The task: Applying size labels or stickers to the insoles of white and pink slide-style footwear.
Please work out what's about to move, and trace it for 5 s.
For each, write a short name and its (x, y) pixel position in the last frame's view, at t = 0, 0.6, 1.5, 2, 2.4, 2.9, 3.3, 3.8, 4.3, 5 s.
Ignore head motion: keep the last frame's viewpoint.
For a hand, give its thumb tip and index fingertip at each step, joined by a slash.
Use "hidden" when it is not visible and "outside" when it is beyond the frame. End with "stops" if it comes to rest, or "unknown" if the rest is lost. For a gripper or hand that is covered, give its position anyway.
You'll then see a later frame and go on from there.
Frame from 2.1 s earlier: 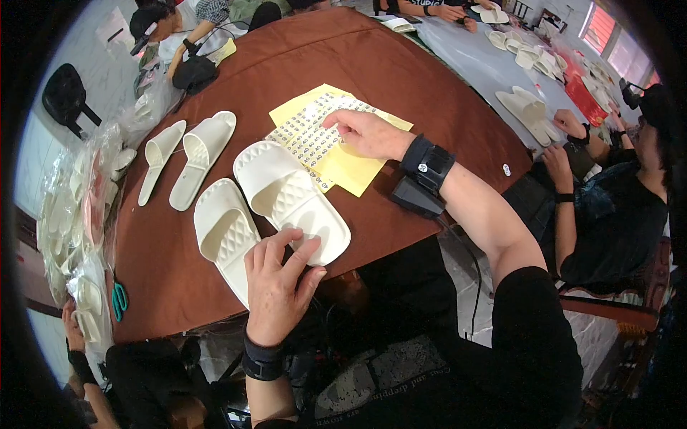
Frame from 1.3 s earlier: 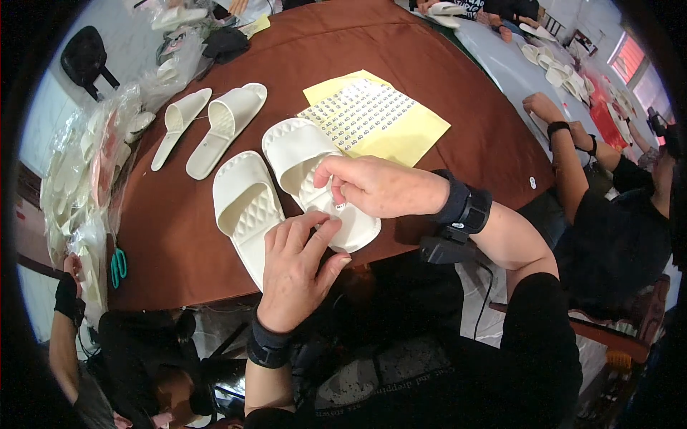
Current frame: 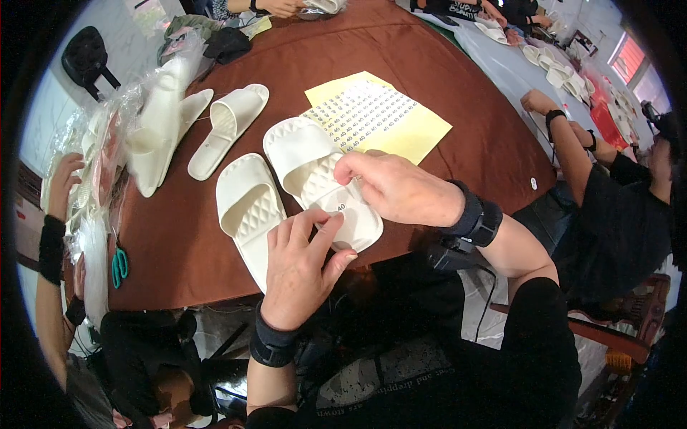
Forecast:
white slide sandal: (320, 182) (318, 170) (328, 175) (327, 176) (328, 175) (322, 178) (320, 184) (309, 203) (325, 228) (328, 226)
white slide sandal: (250, 214) (250, 214) (250, 214) (250, 214) (250, 214) (250, 214) (250, 214) (260, 228) (276, 252) (246, 258)
small size 40 sticker: (341, 207) hidden hidden hidden hidden hidden hidden hidden hidden (349, 249)
left hand: (350, 254)/(338, 218) (346, 257)/(340, 228) (334, 251)/(331, 229) (335, 256)/(330, 227) (331, 255)/(327, 228) (338, 252)/(336, 224) (231, 267)/(234, 262) (270, 279)/(291, 288) (312, 300)/(322, 295) (290, 303)/(293, 292)
right hand: (367, 180)/(345, 173) (348, 250)/(334, 224) (340, 241)/(331, 218) (343, 237)/(334, 216) (344, 238)/(334, 214) (350, 237)/(342, 217) (354, 258)/(339, 227) (348, 274)/(335, 250) (379, 299)/(367, 274) (317, 203)/(306, 159)

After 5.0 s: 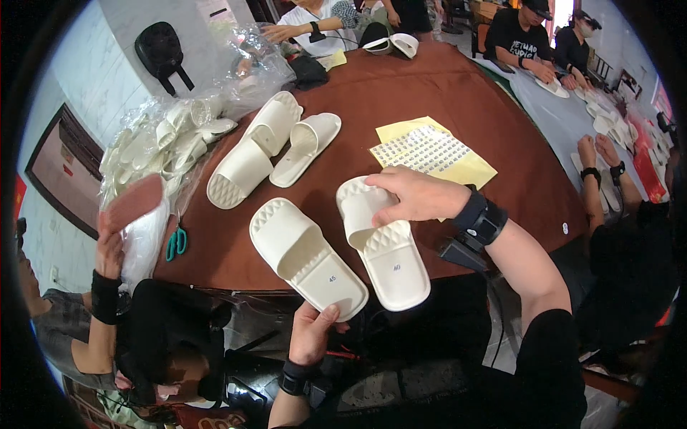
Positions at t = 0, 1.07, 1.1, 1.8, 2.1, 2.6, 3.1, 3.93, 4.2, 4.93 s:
white slide sandal: (382, 242) (390, 235) (389, 235) (396, 242) (389, 237) (402, 213) (515, 130) stops
white slide sandal: (307, 257) (311, 221) (308, 220) (308, 209) (343, 205) (366, 189) (512, 113) (513, 149) stops
large white slide sandal: (243, 168) (243, 168) (243, 168) (243, 168) (243, 168) (243, 168) (241, 164) (230, 162) (244, 163) (361, 226)
large white slide sandal: (273, 123) (273, 123) (273, 123) (273, 123) (273, 123) (273, 123) (273, 123) (256, 119) (290, 101) (443, 182)
small size 40 sticker: (396, 267) (361, 244) (358, 244) (360, 231) hidden hidden hidden hidden hidden hidden
left hand: (335, 304)/(339, 297) (377, 288)/(370, 278) (377, 286)/(370, 277) (379, 281)/(373, 272) (401, 287)/(394, 265) (416, 274)/(407, 259) (229, 199)/(217, 187) (216, 183)/(215, 174) (214, 204)/(212, 183) (305, 242)/(314, 220)
right hand: (376, 223)/(371, 186) (450, 228)/(443, 234) (449, 232)/(441, 238) (457, 258)/(448, 262) (451, 270)/(436, 274) (457, 241)/(444, 247) (531, 153)/(518, 150) (520, 191)/(511, 189) (494, 183)/(483, 178) (498, 167)/(480, 170)

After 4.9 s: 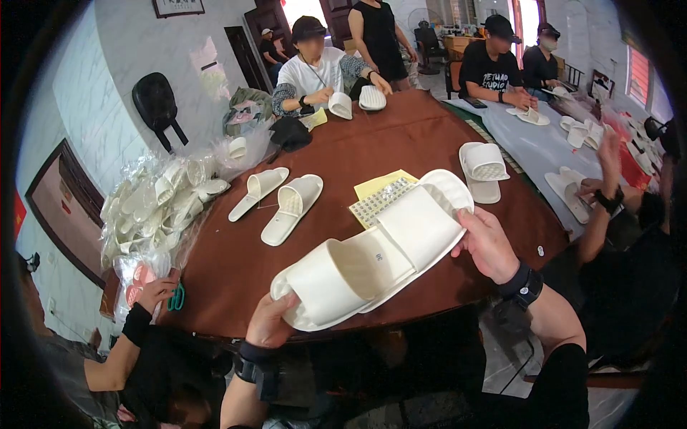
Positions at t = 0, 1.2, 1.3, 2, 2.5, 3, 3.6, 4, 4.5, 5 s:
large white slide sandal: (343, 277) (308, 282) stops
large white slide sandal: (413, 231) (369, 262) stops
yellow sheet of size stickers: (386, 202) (411, 222) (411, 222) (416, 222) (415, 233) (403, 243) stops
left hand: (295, 293)/(303, 274) (274, 219)/(274, 214) (274, 222)/(272, 214) (388, 324)/(393, 294) (378, 324)/(382, 298) stops
right hand: (462, 209)/(446, 214) (371, 190)/(373, 197) (372, 193)/(374, 196) (439, 245)/(425, 236) (440, 264)/(423, 257) (413, 233)/(404, 228) stops

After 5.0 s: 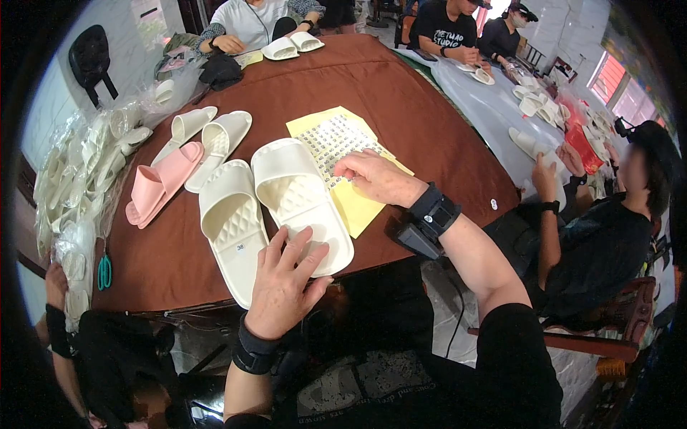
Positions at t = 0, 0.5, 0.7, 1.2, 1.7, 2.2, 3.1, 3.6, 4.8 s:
small size 40 sticker: hidden hidden hidden hidden hidden (352, 171) (322, 224) (319, 227) (315, 228)
right hand: (356, 179)/(341, 175) (355, 177)/(340, 175) (357, 179)/(341, 174) (358, 178)/(341, 169) (357, 179)/(341, 171) (357, 172)/(345, 160) (324, 211)/(311, 205) (334, 209)/(319, 206) (333, 190)/(318, 185)

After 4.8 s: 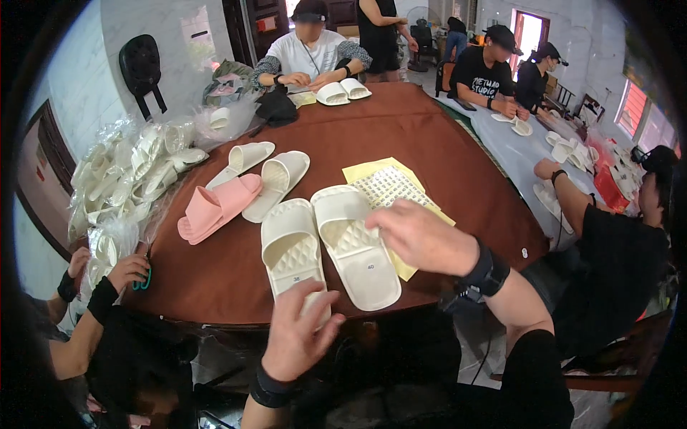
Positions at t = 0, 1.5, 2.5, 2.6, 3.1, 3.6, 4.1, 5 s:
large white slide sandal: (293, 255) (287, 251) (272, 251) (272, 252) (266, 249) (279, 239) (299, 215) (454, 158)
large white slide sandal: (354, 247) (366, 236) (362, 261) (359, 262) (344, 276) (329, 264) (356, 247) (470, 173)
small size 40 sticker: (370, 267) (355, 270) (323, 268) (315, 267) (285, 254) hidden hidden hidden
left hand: (330, 319)/(328, 298) (315, 324)/(322, 317) (313, 320)/(318, 314) (317, 320)/(321, 313) (328, 318)/(329, 308) (346, 316)/(344, 312) (364, 304)/(360, 297) (296, 275)/(295, 272)
right hand: (388, 236)/(376, 230) (386, 219)/(395, 167) (421, 244)/(408, 219) (419, 248)/(409, 223) (400, 286)/(385, 253) (376, 278)/(369, 244) (408, 260)/(401, 228) (498, 178)/(493, 169)

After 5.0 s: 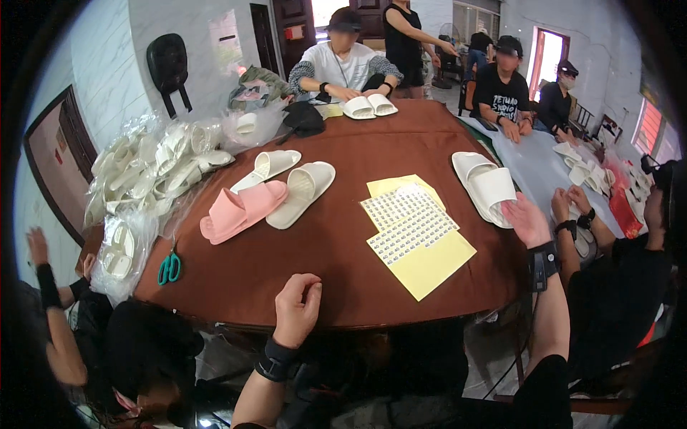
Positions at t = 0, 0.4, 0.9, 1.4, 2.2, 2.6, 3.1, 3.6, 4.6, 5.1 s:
pink slide sandal: (229, 218) (229, 218) (232, 214) (244, 197) (335, 201) (330, 204) (328, 205) (312, 245) (310, 264) (310, 264)
pink slide sandal: (259, 202) (259, 202) (260, 200) (278, 179) (394, 211) (397, 213) (421, 205) (430, 242) (387, 247) (382, 244)
yellow sheet of size stickers: (422, 250) (422, 250) (422, 250) (422, 250) (422, 250) (422, 250) (422, 250) (422, 250) (431, 253) (437, 254)
left hand: (316, 282)/(316, 279) (300, 273)/(298, 265) (232, 194)/(217, 199) (227, 187)/(215, 178) (328, 214)/(304, 172) (325, 221)/(303, 178) (295, 215)/(271, 176) (271, 240)/(285, 193) (385, 313)/(399, 287) (395, 307)/(400, 282)
right hand: (516, 200)/(512, 190) (508, 209)/(503, 198) (471, 258)/(464, 255) (448, 257)/(437, 240) (436, 217)/(418, 209) (438, 223)/(418, 208) (468, 206)/(453, 198) (458, 177)/(447, 174) (450, 258)/(441, 253) (424, 300)/(410, 286)

